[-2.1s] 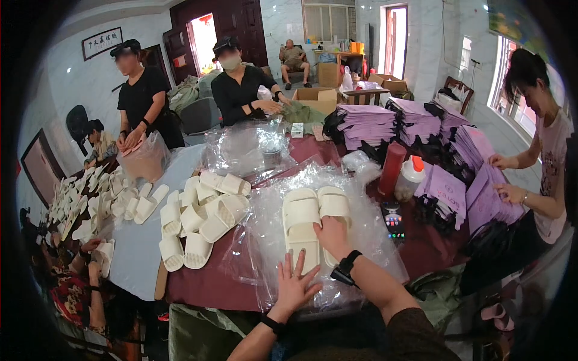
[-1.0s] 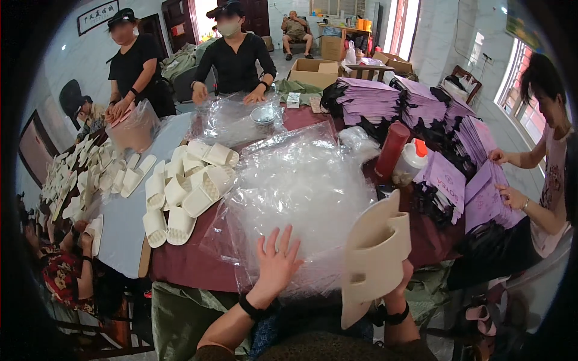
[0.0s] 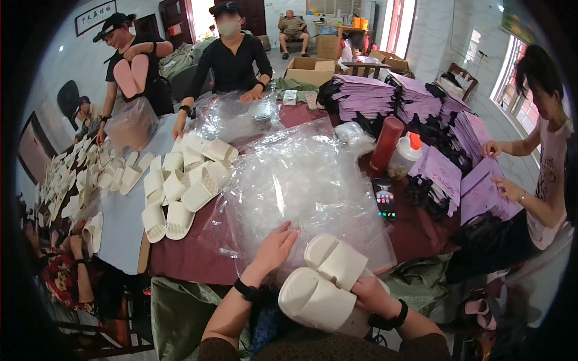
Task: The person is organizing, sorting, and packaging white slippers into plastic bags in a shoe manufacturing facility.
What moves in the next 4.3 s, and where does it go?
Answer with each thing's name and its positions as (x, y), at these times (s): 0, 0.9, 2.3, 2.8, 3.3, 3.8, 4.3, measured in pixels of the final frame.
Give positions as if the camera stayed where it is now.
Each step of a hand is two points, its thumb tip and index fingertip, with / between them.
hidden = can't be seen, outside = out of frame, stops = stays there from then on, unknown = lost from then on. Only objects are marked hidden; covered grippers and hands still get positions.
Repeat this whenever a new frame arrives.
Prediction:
pair of white slippers: (329, 284) (346, 268) (325, 289) (339, 274) (340, 269) (333, 264) (336, 250)
clear plastic bag: (312, 206) (303, 205) (314, 203) (310, 206) (310, 208) (310, 214) (310, 218)
left hand: (294, 234)/(297, 229) (301, 255)/(298, 225) (308, 231)/(316, 221) (314, 242)/(324, 227) (316, 247)/(326, 223) (323, 271)/(345, 253) (299, 255)/(312, 235)
right hand: (343, 296)/(336, 282) (354, 276)/(353, 262) (336, 304)/(329, 290) (344, 280)/(344, 270) (344, 277)/(348, 270) (335, 277)/(340, 267) (340, 252)/(348, 253)

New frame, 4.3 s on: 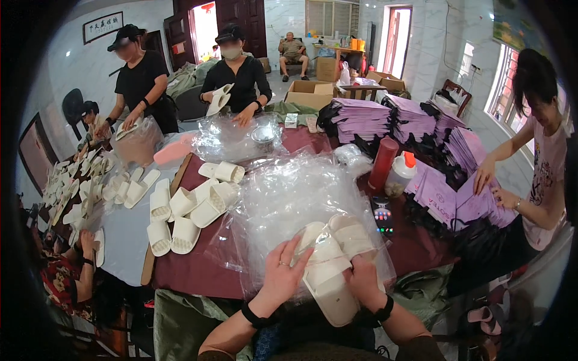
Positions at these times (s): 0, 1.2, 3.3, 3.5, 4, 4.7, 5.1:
pair of white slippers: (337, 264) (303, 253) (315, 225) (304, 222) (279, 223) (170, 278) (189, 349)
clear plastic bag: (313, 233) (313, 240) (315, 234) (309, 233) (296, 230) (176, 292) (193, 358)
left hand: (303, 268)/(315, 248) (356, 295)/(365, 280) (295, 278)/(281, 258) (304, 285)/(299, 268) (276, 256)/(292, 255) (159, 340)/(165, 335) (172, 360)/outside
right hand: (341, 265)/(349, 267) (318, 271)/(320, 255) (322, 228)/(326, 227) (316, 223)/(317, 220) (319, 281)/(312, 273) (332, 245)/(333, 234) (332, 246)/(332, 234)

